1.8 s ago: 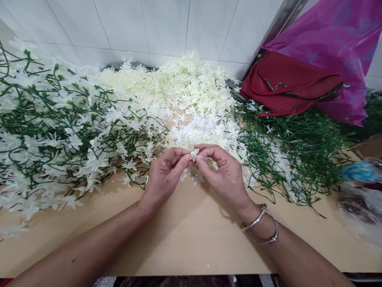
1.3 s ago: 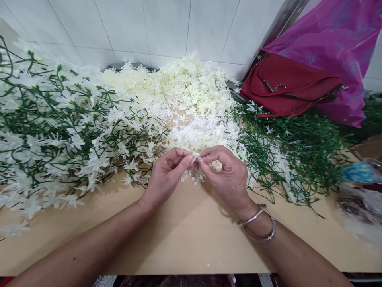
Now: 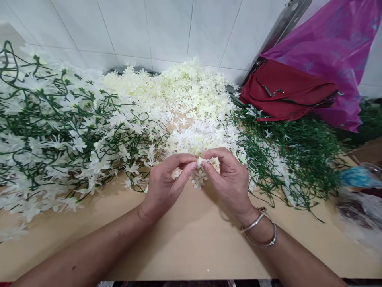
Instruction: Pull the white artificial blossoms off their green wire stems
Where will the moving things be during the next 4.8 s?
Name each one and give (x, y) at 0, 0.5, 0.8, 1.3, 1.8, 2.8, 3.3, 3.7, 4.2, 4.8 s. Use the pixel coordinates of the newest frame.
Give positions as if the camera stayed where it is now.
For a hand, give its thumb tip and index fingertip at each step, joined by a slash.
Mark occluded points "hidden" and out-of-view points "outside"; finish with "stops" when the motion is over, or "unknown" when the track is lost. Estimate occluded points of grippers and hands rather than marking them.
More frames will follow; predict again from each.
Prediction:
white artificial blossom: (200, 161) (219, 147) (227, 144) (218, 147) (219, 147) (216, 149) (252, 136) (260, 148) (235, 146) (240, 163)
tangled bunch of green wire stems: hidden hidden hidden hidden hidden hidden (277, 146) (257, 140) (220, 129) (211, 118)
left hand: (194, 164)/(197, 161) (186, 156)/(190, 151) (190, 161)/(198, 159) (206, 190)/(216, 189) (202, 177)/(215, 175) (202, 173)/(213, 172) (243, 157)/(246, 153) (245, 154)/(248, 152) (194, 120)/(194, 119) (216, 127)/(221, 129)
right hand: (204, 160)/(201, 159) (224, 146)/(221, 147) (230, 143)/(229, 145) (222, 147)/(221, 148) (222, 147)/(219, 151) (222, 147)/(219, 154) (259, 140)/(256, 143) (264, 150)/(264, 151) (237, 146)/(238, 148) (239, 162)/(241, 165)

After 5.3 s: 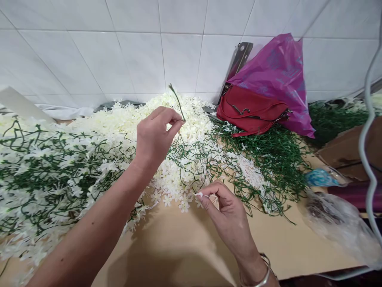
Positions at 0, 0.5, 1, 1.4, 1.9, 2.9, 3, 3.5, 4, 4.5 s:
white artificial blossom: (199, 195) (189, 178) (200, 170) (192, 184) (193, 188) (189, 190) stops
green wire stem: (178, 102) (173, 171) (181, 176) (186, 184) (186, 186) (185, 191) hidden hidden hidden hidden
left hand: (184, 122)/(183, 127) (166, 163)/(167, 161) (176, 176)/(176, 177) (185, 186)/(186, 182) (184, 187)/(186, 185) (188, 189)/(188, 194) (189, 188)/(188, 194) (188, 189)/(188, 198) stops
right hand: (201, 193)/(201, 198) (187, 179)/(187, 181) (198, 171)/(203, 170) (191, 186)/(194, 184) (192, 188)/(193, 187) (187, 189)/(190, 192) (187, 189)/(191, 192) (187, 190)/(192, 192) (187, 191)/(192, 190) (188, 194)/(192, 191)

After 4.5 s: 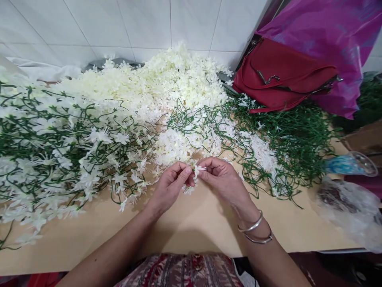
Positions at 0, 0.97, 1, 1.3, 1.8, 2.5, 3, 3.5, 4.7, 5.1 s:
white artificial blossom: (197, 170) (192, 170) (192, 170) (195, 167) (204, 214) (201, 199) stops
green wire stem: hidden hidden hidden hidden (185, 226) (176, 215) stops
white artificial blossom: hidden hidden hidden hidden hidden (192, 173) (186, 166) (190, 164) (195, 171) (196, 175)
left hand: (195, 167)/(193, 179) (192, 167)/(192, 178) (192, 167)/(192, 178) (192, 165)/(193, 173) (198, 208)/(204, 211) (190, 177)/(190, 174) (184, 166)/(182, 167) (189, 166)/(187, 166) (195, 180)/(191, 173) (192, 181)/(193, 180)
right hand: (195, 173)/(198, 170) (194, 171)/(195, 174) (194, 171)/(195, 174) (199, 167)/(199, 165) (214, 178)/(213, 178) (201, 172)/(196, 170) (206, 163)/(200, 165) (201, 171)/(201, 175) (196, 172)/(198, 174) (196, 176)/(198, 178)

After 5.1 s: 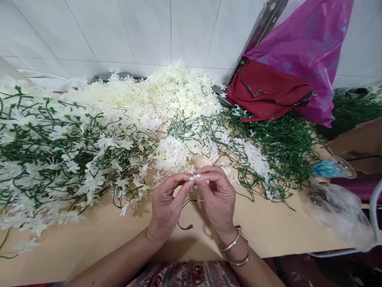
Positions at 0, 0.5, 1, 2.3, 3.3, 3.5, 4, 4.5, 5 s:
white artificial blossom: (200, 201) (200, 201) (200, 201) (200, 200) (205, 211) (205, 213) (203, 217) (206, 216) (202, 215)
green wire stem: (179, 222) (179, 222) (179, 222) (179, 218) (180, 208) (179, 209) (178, 210) (181, 211) (178, 208)
white artificial blossom: (195, 178) (194, 184) (195, 173) (206, 169) (189, 185) (188, 186) (184, 188) (187, 186) (183, 188)
left hand: (191, 184)/(192, 182) (190, 185)/(189, 176) (193, 173)/(194, 173) (194, 199)/(197, 193) (183, 187)/(184, 189) (182, 187)/(184, 189) (181, 187)/(183, 190) (183, 190)/(186, 190) (181, 188)/(183, 192)
right hand: (195, 179)/(197, 180) (197, 186)/(196, 185) (199, 174)/(201, 172) (205, 168)/(205, 169) (188, 180)/(188, 189) (186, 182)/(187, 189) (183, 183)/(188, 188) (186, 181)/(189, 186) (181, 183)/(188, 188)

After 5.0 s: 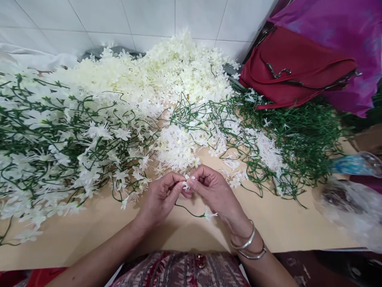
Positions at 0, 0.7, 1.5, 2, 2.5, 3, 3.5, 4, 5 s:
white artificial blossom: (209, 214) (158, 223) (176, 246) (171, 256) (111, 227) (100, 235) (95, 208) stops
green wire stem: (182, 206) (151, 203) (145, 251) (139, 233) (134, 217) (133, 206) (126, 219) stops
white artificial blossom: (187, 183) (141, 184) hidden hidden hidden hidden hidden hidden hidden
white artificial blossom: hidden hidden hidden hidden hidden (196, 159) (209, 158) (200, 161) (185, 159)
left hand: (185, 183)/(186, 186) (153, 170)/(164, 173) (172, 222)/(167, 233) (174, 238)/(173, 246) (111, 187)/(134, 187) (170, 219)/(174, 217) (163, 198)/(170, 191) (197, 163)/(196, 156) (183, 161)/(183, 161)
right hand: (185, 179)/(192, 183) (205, 167)/(204, 173) (203, 167)/(205, 171) (176, 182)/(173, 182) (197, 164)/(190, 159) (203, 164)/(201, 169) (215, 157)/(213, 160) (206, 164)/(205, 164) (199, 166)/(197, 171)

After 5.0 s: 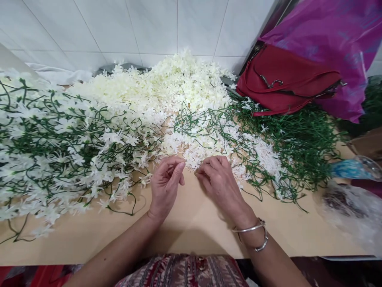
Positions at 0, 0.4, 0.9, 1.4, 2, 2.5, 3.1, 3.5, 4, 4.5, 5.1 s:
white artificial blossom: (186, 161) (195, 164) (196, 164) (200, 166) (201, 165) (230, 153) (224, 157) (210, 166) (204, 174) (201, 175) (196, 178)
green wire stem: hidden hidden hidden hidden hidden hidden (167, 110) (194, 189) (195, 197) (195, 195) (193, 194)
left hand: (184, 163)/(185, 164) (189, 166)/(190, 162) (193, 170)/(190, 163) (194, 173)/(198, 169) (190, 169)/(193, 163) (204, 153)/(208, 149) (174, 116)/(176, 114) (196, 172)/(198, 172) (195, 179)/(198, 177) (194, 178)/(196, 183) (192, 178)/(194, 183)
right hand: (200, 169)/(198, 174) (211, 163)/(206, 163) (201, 169)/(204, 171) (202, 168)/(202, 160) (207, 169)/(207, 174) (231, 156)/(235, 159) (224, 157)/(225, 158) (210, 163)/(210, 164) (202, 173)/(203, 172) (198, 175)/(200, 175) (196, 175)/(198, 177)

